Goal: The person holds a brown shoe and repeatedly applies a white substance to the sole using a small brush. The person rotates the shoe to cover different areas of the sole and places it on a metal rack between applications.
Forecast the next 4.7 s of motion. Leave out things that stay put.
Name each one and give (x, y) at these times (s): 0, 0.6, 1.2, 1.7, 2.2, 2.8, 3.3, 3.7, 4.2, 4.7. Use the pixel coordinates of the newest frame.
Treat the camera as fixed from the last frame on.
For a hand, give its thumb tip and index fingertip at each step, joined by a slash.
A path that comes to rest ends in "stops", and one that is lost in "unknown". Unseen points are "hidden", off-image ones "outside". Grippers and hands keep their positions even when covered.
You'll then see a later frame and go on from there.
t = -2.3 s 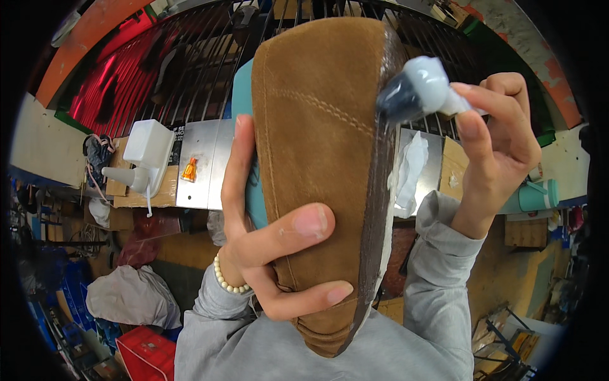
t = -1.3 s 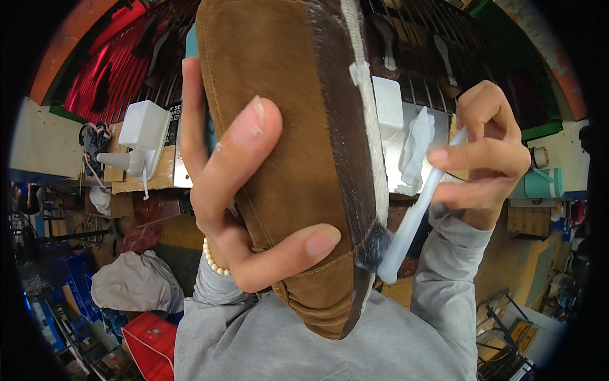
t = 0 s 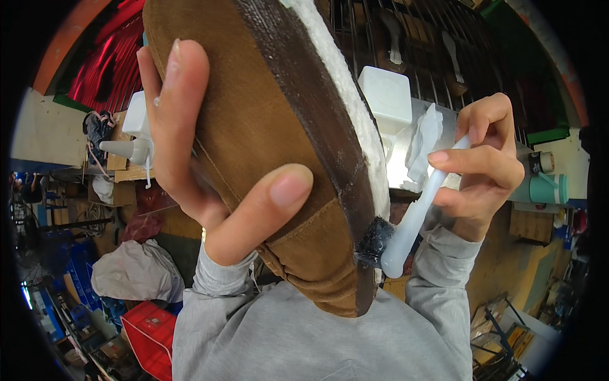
brown suede shoe: (281, 138) (282, 138) (280, 149) (278, 155) (277, 144) (165, 194) (257, 144) (260, 144) (279, 158) (290, 161)
small white brush with dark bristles: (417, 210) (410, 192) (415, 243) (412, 235) (402, 246) (402, 164) (393, 217) (387, 188) (409, 222) (404, 216)
left hand: (310, 156)/(255, 147) (298, 139)/(244, 123) (291, 127)/(243, 106) (296, 129)/(252, 105) (275, 130)/(232, 110) (209, 125)/(154, 110) (259, 120)/(183, 93) (278, 117)/(220, 94) (276, 120)/(233, 86) (296, 132)/(254, 84)
right hand: (414, 220)/(432, 160) (424, 202)/(445, 152) (409, 242)/(435, 186) (409, 242)/(431, 181) (404, 236)/(417, 193) (409, 168)/(418, 166) (386, 229)/(409, 177) (382, 205)/(417, 151) (393, 235)/(418, 176) (400, 221)/(423, 158)

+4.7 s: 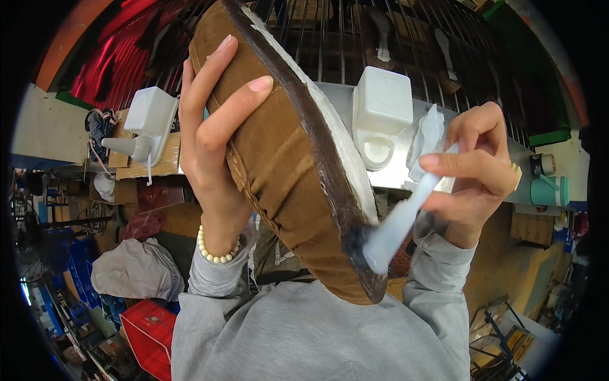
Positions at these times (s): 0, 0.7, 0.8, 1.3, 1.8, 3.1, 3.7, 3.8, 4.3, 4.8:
brown suede shoe: (290, 157) (316, 192) (319, 203) (312, 221) (312, 220) (279, 36) (278, 18) (273, 13) stops
brown suede shoe: (381, 38) (381, 38) (381, 38) (381, 38) (381, 38) (381, 38) (381, 38) (381, 38) outside (276, 37)
small white brush with dark bristles: (404, 214) (402, 213) (398, 210) (369, 208) (365, 210) (457, 160) (455, 160) (456, 160) (456, 160) (455, 154)
left hand: (297, 129)/(256, 80) (320, 171)/(294, 111) (330, 189)/(309, 121) (325, 258)/(350, 177) (299, 236)/(346, 173) (272, 36)/(290, 32) (257, 32)/(267, 35) (274, 27)/(282, 35) (375, 47)/(370, 38) (241, 59)/(303, 42)
right hand: (400, 219)/(423, 156) (384, 230)/(403, 166) (379, 226)/(397, 162) (361, 213)/(367, 153) (366, 211)/(366, 157) (456, 171)/(455, 174) (456, 171)/(454, 174) (456, 172)/(454, 175) (455, 170)/(455, 173) (455, 165)/(454, 168)

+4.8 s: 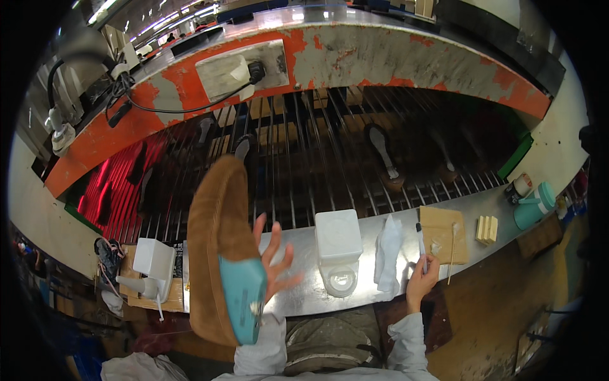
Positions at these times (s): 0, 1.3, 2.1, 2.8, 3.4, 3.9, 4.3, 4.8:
brown suede shoe: (225, 250) (217, 325) (267, 314) (205, 332) (186, 332) (241, 304) (260, 304) (280, 313)
small white brush with dark bristles: (422, 246) (367, 281) (288, 274) (361, 280) (363, 283) (323, 323) (298, 306) (311, 273)
left hand: (214, 241)/(255, 219) (164, 327)/(192, 284) (208, 326)/(240, 295) (171, 329)/(211, 287) (145, 333)/(187, 272) (249, 352)/(242, 293) outside/(263, 298) outside/(290, 320)
right hand: (424, 256)/(425, 258) (377, 280)/(381, 279) (314, 280)/(310, 260) (370, 287)/(373, 280) (373, 285)/(379, 280) (326, 328)/(334, 299) (305, 314)/(313, 281) (323, 289)/(338, 261)

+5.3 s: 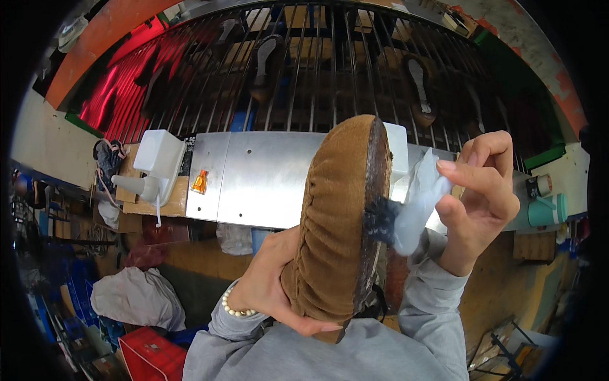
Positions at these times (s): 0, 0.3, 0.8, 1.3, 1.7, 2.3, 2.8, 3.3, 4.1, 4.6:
brown suede shoe: (343, 224) (346, 220) (351, 215) (339, 217) (340, 219) (324, 222) (306, 221) (266, 207) (284, 232) (286, 243)
small white brush with dark bristles: (419, 205) (416, 243) (427, 254) (424, 256) (428, 252) (417, 264) (390, 202) (377, 246) (372, 239) (378, 274)
left hand: (332, 324)/(333, 231) (329, 329)/(335, 214) (330, 331)/(335, 196) (323, 330)/(328, 200) (329, 330)/(331, 197) (328, 318)/(335, 206) (290, 290)/(282, 196) (220, 257)/(229, 187) (194, 242)/(287, 190) (235, 199)/(276, 180)
right hand: (411, 211)/(440, 163) (411, 243)/(437, 184) (425, 258)/(452, 199) (427, 256)/(450, 204) (430, 254)/(455, 196) (418, 272)/(439, 219) (392, 222)/(406, 189) (388, 252)/(404, 211) (385, 253)/(402, 210) (378, 285)/(384, 230)

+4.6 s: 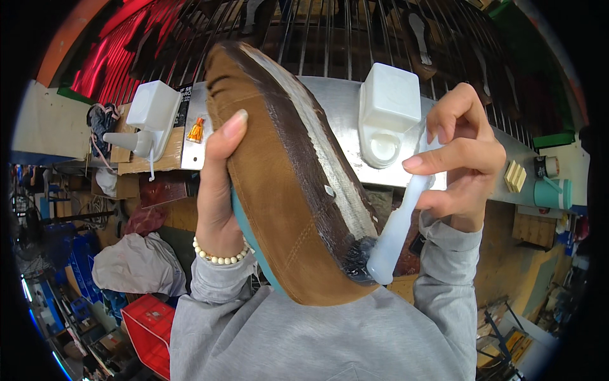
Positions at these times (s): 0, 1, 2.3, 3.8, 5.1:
brown suede shoe: (290, 181) (312, 206) (322, 243) (137, 143) (306, 120)
small white brush with dark bristles: (400, 217) (391, 211) (346, 203) (405, 163) (427, 10)
left hand: (231, 126)/(279, 110) (273, 140)/(312, 140) (296, 220)/(354, 191) (184, 127)/(135, 57) (305, 215)/(275, 157)
right hand: (398, 232)/(407, 165) (387, 212)/(384, 156) (360, 207)/(342, 157) (416, 169)/(422, 166) (444, 50)/(468, 21)

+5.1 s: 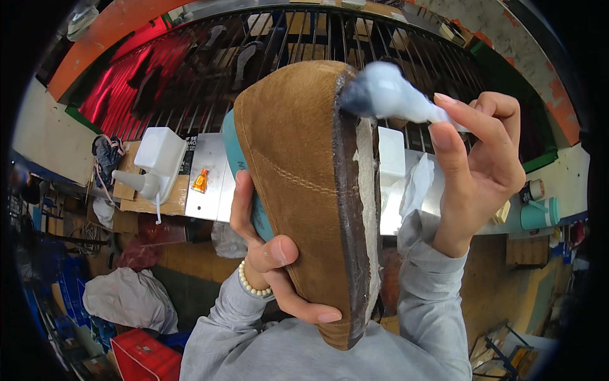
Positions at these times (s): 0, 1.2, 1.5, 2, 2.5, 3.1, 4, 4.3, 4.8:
brown suede shoe: (309, 190) (301, 201) (307, 199) (306, 209) (293, 204) (291, 197) (304, 217) (303, 217) (306, 227)
small white brush with dark bristles: (407, 101) (394, 220) (402, 212) (403, 259) (391, 251) (381, 198) (384, 255) (389, 246) (394, 262)
left hand: (307, 265)/(286, 221) (306, 222)/(269, 190) (314, 222)/(279, 193) (310, 198)/(273, 175) (298, 180)/(251, 167) (312, 194)/(270, 177) (303, 186)/(252, 153) (304, 189)/(255, 154) (300, 197)/(242, 146)
right hand: (417, 136)/(439, 105) (395, 223)/(405, 180) (403, 209)/(414, 163) (398, 267)/(409, 214) (383, 255)/(391, 217) (391, 215)/(405, 180) (386, 252)/(398, 211) (389, 248)/(399, 199) (388, 266)/(393, 220)

